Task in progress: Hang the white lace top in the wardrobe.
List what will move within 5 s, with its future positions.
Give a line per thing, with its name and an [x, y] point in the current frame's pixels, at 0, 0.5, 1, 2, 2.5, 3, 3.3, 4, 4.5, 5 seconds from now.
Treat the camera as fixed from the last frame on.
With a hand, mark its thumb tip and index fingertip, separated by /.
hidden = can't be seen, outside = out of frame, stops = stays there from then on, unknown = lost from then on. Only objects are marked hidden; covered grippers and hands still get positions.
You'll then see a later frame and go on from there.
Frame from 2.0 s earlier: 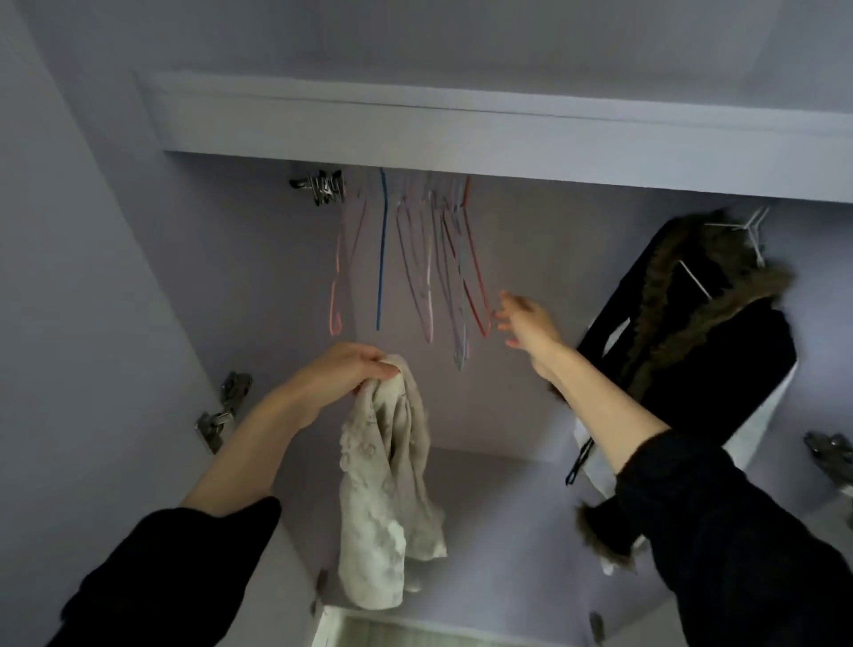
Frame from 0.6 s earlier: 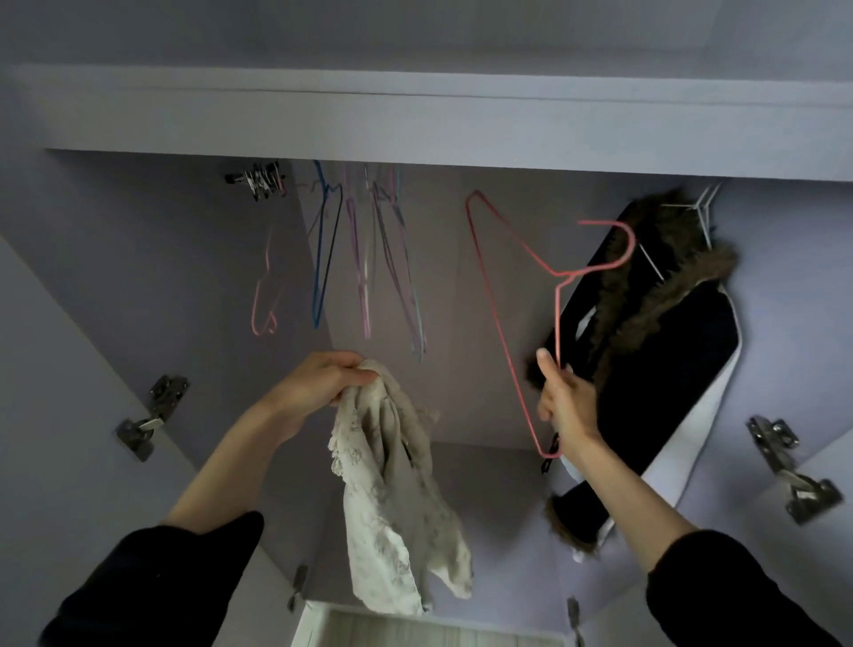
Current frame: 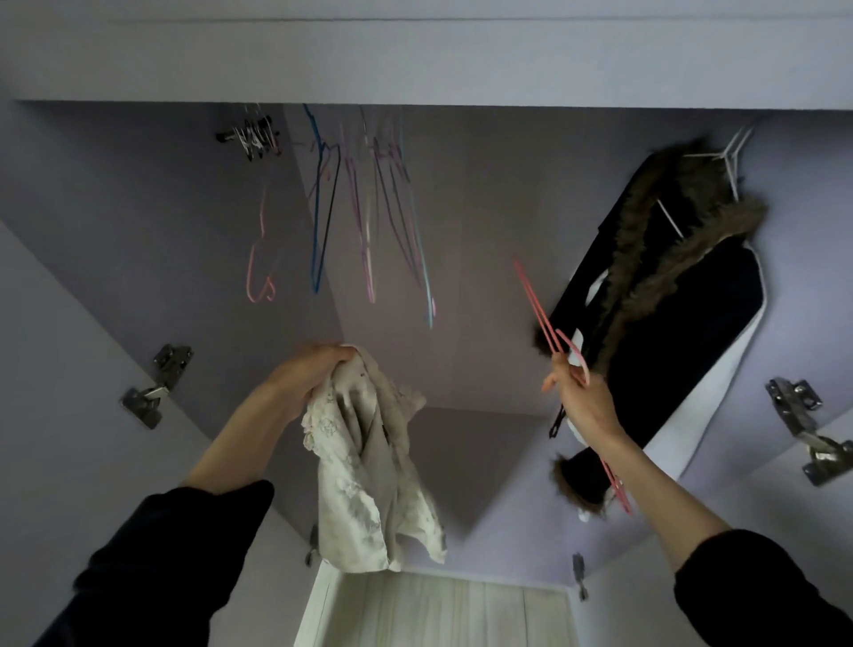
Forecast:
white patterned lace top: [369, 464] [349, 471] [387, 446] [360, 472] [340, 460] [359, 416] [376, 417] [408, 395] [431, 405] [444, 413]
coral pink hanger: [570, 374] [526, 438] [466, 409] [442, 420] [420, 415] [371, 328] [380, 312] [425, 291] [460, 295] [484, 296]
left hand: [354, 351]/[358, 355] [337, 347]/[345, 350] [415, 339]/[408, 349] [398, 368]/[408, 348] [361, 361]/[371, 343] [309, 308]/[307, 288] [319, 295]/[313, 275] [362, 271]/[360, 260] [337, 270]/[342, 260] [396, 311]/[400, 289]
right hand: [554, 354]/[541, 392] [532, 400]/[538, 421] [472, 343]/[479, 385] [451, 398]/[433, 392] [397, 378]/[398, 380] [503, 319]/[496, 285] [531, 314]/[529, 304] [471, 266]/[470, 242] [484, 274]/[497, 282] [491, 270]/[500, 275]

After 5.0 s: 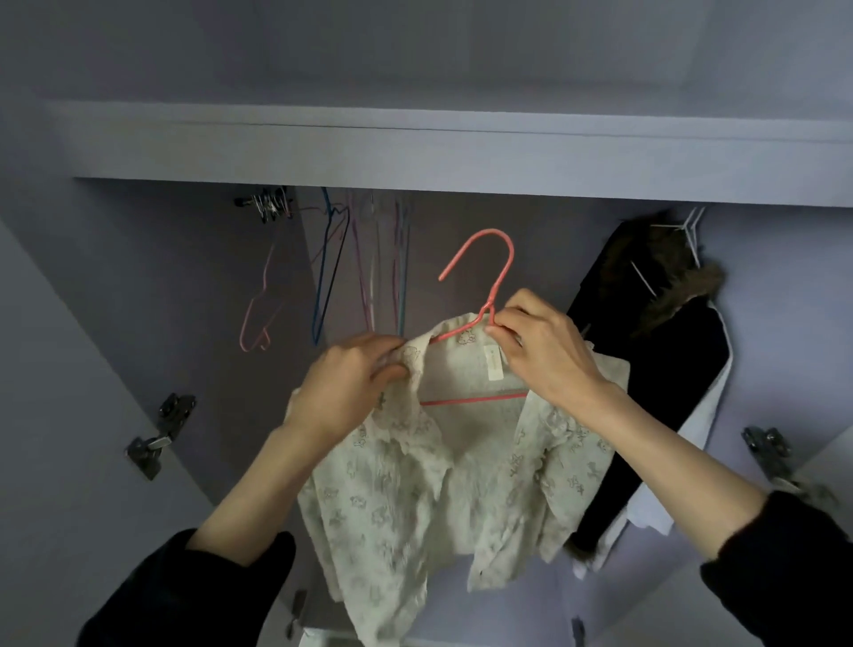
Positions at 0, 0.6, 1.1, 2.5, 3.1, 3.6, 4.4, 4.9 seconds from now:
white patterned lace top: [446, 460] [443, 452] [482, 464] [547, 465] [569, 394] [573, 369] [577, 385] [592, 392]
coral pink hanger: [482, 350] [455, 348] [509, 356] [627, 357] [636, 283] [636, 254] [638, 255] [657, 254]
left hand: [402, 363]/[406, 342] [400, 339]/[400, 333] [431, 342]/[434, 346] [500, 288]/[528, 247] [493, 253]/[558, 165] [501, 251]/[569, 165] [500, 251]/[553, 164] [492, 317]/[535, 240]
right hand: [489, 326]/[496, 331] [527, 343]/[523, 332] [534, 350]/[536, 336] [626, 319]/[617, 319] [649, 247]/[651, 245] [660, 226]/[659, 221] [655, 233]/[645, 233] [598, 342]/[609, 304]

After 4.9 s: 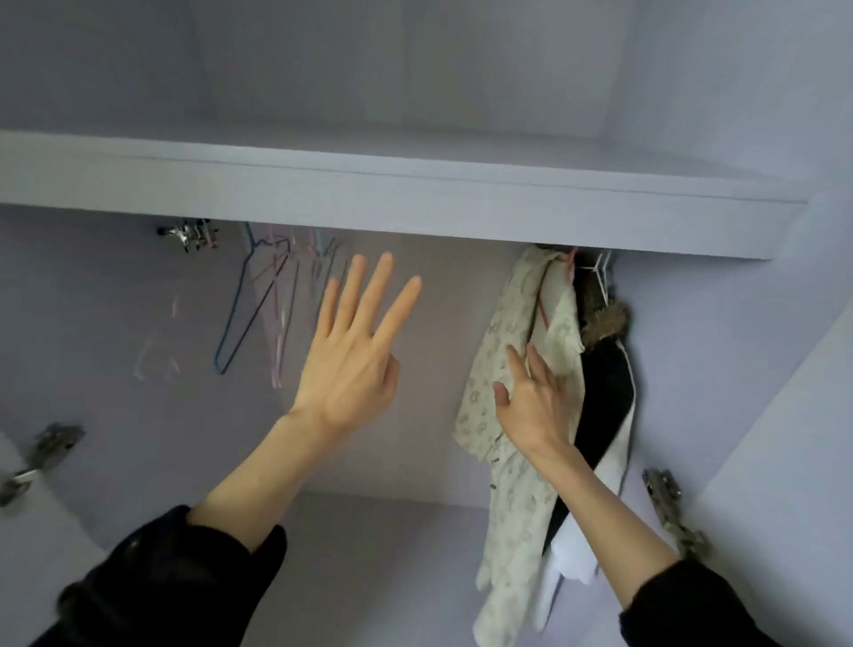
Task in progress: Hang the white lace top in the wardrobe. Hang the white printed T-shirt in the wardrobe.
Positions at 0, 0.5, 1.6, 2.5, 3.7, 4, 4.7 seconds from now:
left hand: [372, 353]/[407, 277] outside unknown
right hand: [499, 380]/[513, 341] outside unknown

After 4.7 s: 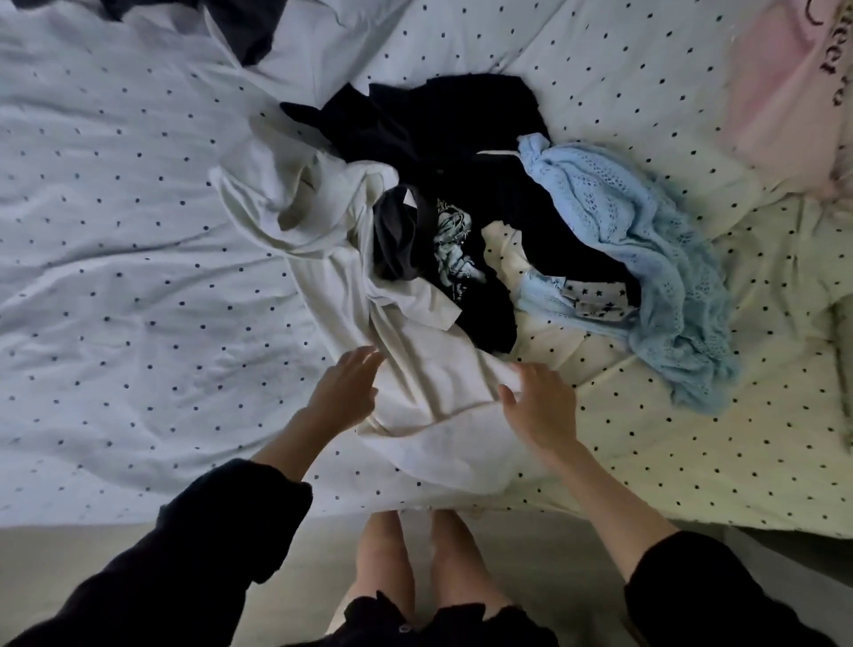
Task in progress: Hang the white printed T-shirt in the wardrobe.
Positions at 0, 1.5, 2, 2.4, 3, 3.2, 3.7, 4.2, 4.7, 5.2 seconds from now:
white printed T-shirt: [380, 320] [354, 360] [359, 359] [289, 366] outside outside outside outside outside outside
left hand: [374, 386]/[384, 347] [270, 327]/[300, 280] [271, 330]/[287, 326] outside unknown
right hand: [501, 378]/[513, 354] [320, 386]/[354, 392] [380, 350]/[383, 347] [109, 158]/[84, 158] unknown

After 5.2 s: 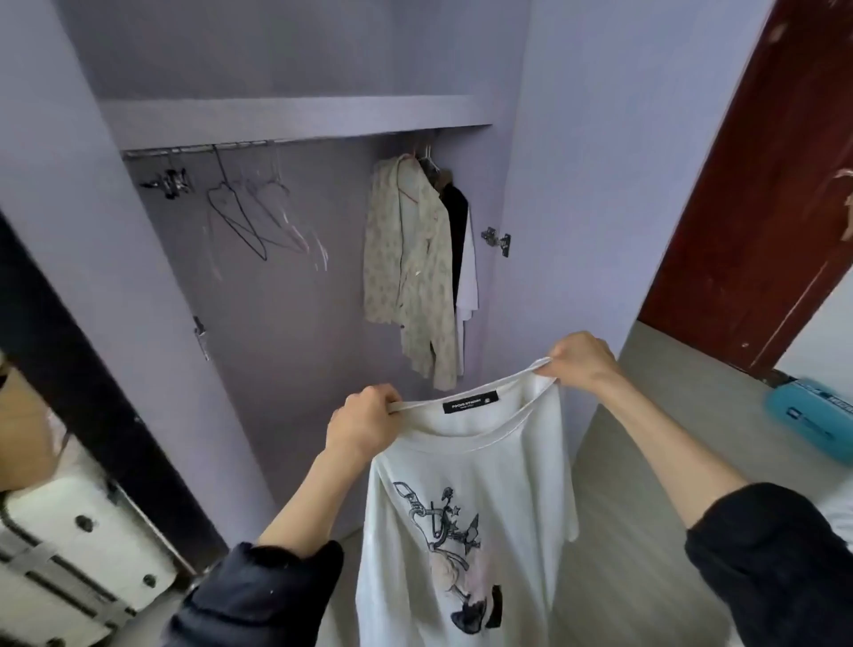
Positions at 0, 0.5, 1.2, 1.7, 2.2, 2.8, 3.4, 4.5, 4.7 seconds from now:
white printed T-shirt: [467, 520] [469, 374] [362, 318] [320, 304] [343, 303] [368, 301] [381, 326] [378, 306] [374, 293]
light blue hanger: [304, 227] [304, 227] [304, 227] [297, 222] [307, 222] [358, 214] [415, 289] [403, 290] [392, 285]
left hand: [393, 409]/[402, 406] [382, 312]/[382, 311] [323, 270]/[328, 264] [285, 258]/[291, 252] [294, 259]/[297, 254] [322, 257]/[327, 256] [334, 279]/[340, 277] [358, 256]/[360, 256] [373, 248]/[366, 251]
right hand: [544, 371]/[565, 381] [503, 276]/[511, 288] [395, 275]/[396, 281] [304, 238]/[313, 246] [327, 228]/[316, 224] [372, 223]/[370, 220] [416, 253]/[410, 264] [382, 250]/[383, 272] [388, 234]/[392, 258]

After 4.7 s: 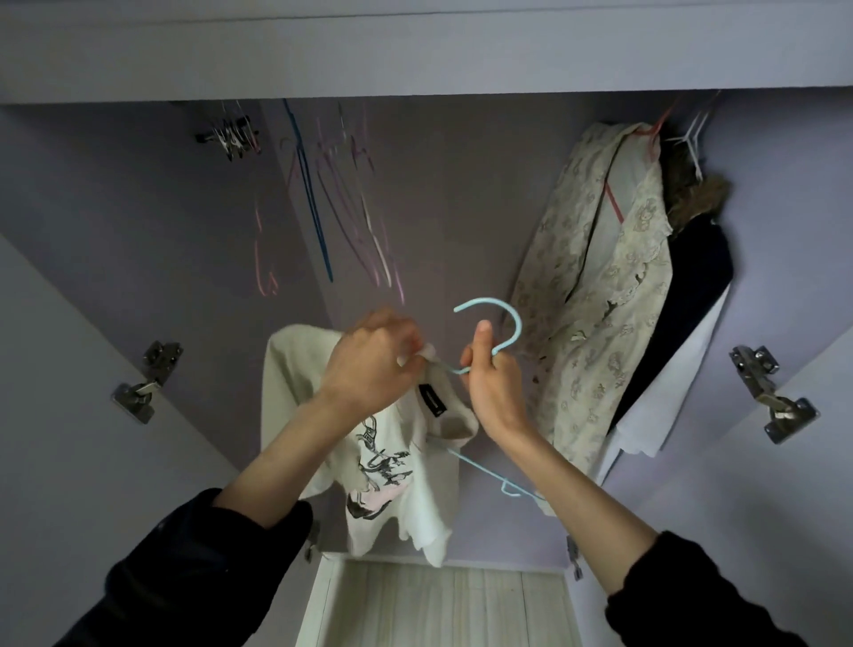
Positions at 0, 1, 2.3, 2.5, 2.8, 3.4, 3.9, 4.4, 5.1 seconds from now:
white printed T-shirt: [380, 447] [360, 421] [411, 419] [402, 418] [381, 434] [397, 432] [444, 441] [461, 438] [479, 448]
light blue hanger: [460, 407] [391, 306] [331, 290] [318, 303] [287, 328] [311, 315] [404, 312] [464, 294] [503, 319]
left hand: [429, 346]/[415, 345] [323, 265]/[336, 260] [301, 292]/[313, 296] [316, 286]/[328, 297] [292, 298]/[295, 302] [328, 280]/[334, 293] [402, 296]/[395, 286] [363, 285]/[366, 288] [405, 317]/[410, 317]
right hand: [481, 320]/[463, 375] [449, 406]/[458, 372] [541, 313]/[553, 315] [534, 323]/[546, 325] [511, 362]/[534, 359] [461, 373]/[450, 326] [461, 296]/[452, 296] [520, 282]/[508, 282] [534, 325]/[528, 332]

